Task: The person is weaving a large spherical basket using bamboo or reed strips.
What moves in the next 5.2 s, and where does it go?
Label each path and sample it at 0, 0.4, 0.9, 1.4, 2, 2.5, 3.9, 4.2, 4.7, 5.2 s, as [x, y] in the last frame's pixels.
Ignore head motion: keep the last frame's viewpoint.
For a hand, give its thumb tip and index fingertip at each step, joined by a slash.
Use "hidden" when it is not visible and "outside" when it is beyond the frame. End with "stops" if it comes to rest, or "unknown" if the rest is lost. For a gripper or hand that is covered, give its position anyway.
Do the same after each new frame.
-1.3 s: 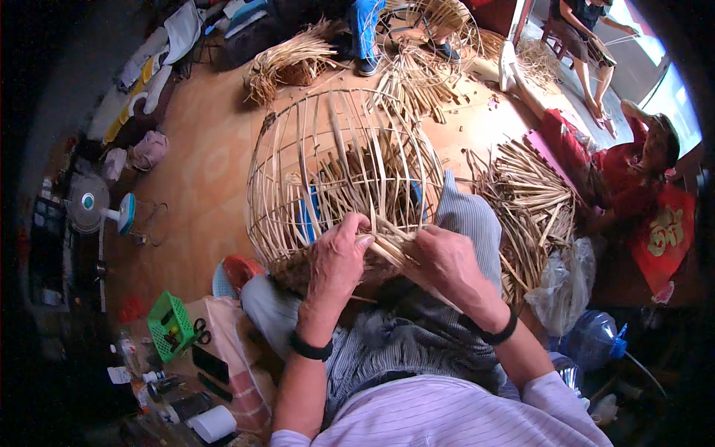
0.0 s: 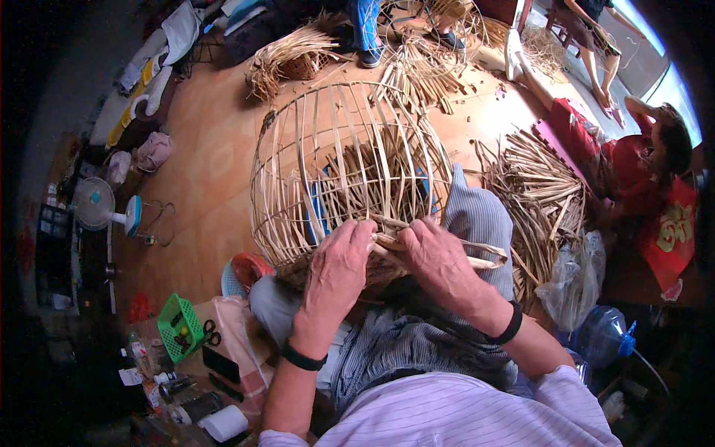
flat dried reed strip: [464, 245] [439, 254] [454, 265] [454, 258] [443, 262] [395, 269] [412, 278] [412, 276] [411, 272] [350, 272]
long dried reed strip: [393, 257] [392, 281] [431, 302] [413, 280] [452, 273] [434, 313] [432, 313] [432, 309] [437, 307] [430, 294]
left hand: [365, 246]/[372, 229] [374, 238]/[377, 226] [380, 236]/[379, 228] [385, 231]/[379, 219] [384, 231]/[377, 214] [378, 242]/[379, 222] [373, 241]/[385, 220] [376, 238]/[387, 223] [361, 245]/[370, 225] [358, 279]/[354, 260]
right hand: [407, 256]/[406, 243] [408, 280]/[400, 264] [525, 259]/[527, 256] [426, 307]/[428, 293] [538, 293]/[538, 281] [430, 298]/[420, 280] [406, 245]/[403, 225] [405, 248]/[404, 232] [404, 244]/[410, 231] [426, 237]/[423, 224]

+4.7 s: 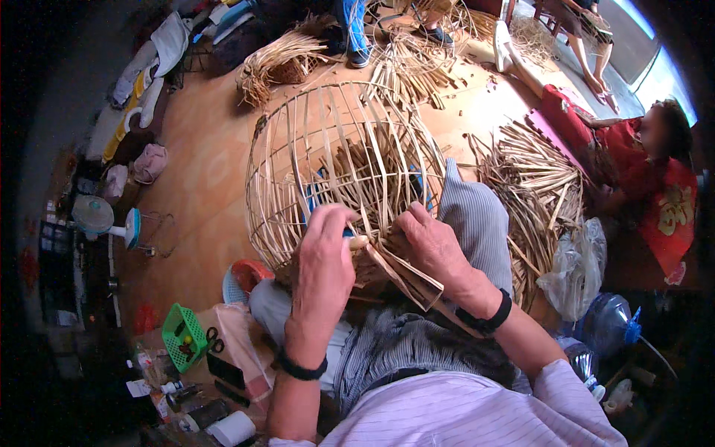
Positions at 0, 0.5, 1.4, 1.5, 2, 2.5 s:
flat dried reed strip: [407, 269] [346, 272] [416, 236] [420, 235] [400, 237] [422, 238]
long dried reed strip: [436, 303] [428, 290] [440, 284] stops
left hand: [355, 244]/[363, 224] [354, 279]/[349, 260] [371, 234]/[367, 208] [376, 233]/[373, 208] [379, 232]/[371, 223] [377, 245]/[370, 230]
right hand: [399, 241]/[405, 228] [421, 233]/[417, 221] [480, 235]/[482, 232] [472, 234]/[478, 227] [418, 246]/[427, 242] [470, 252]/[478, 250]

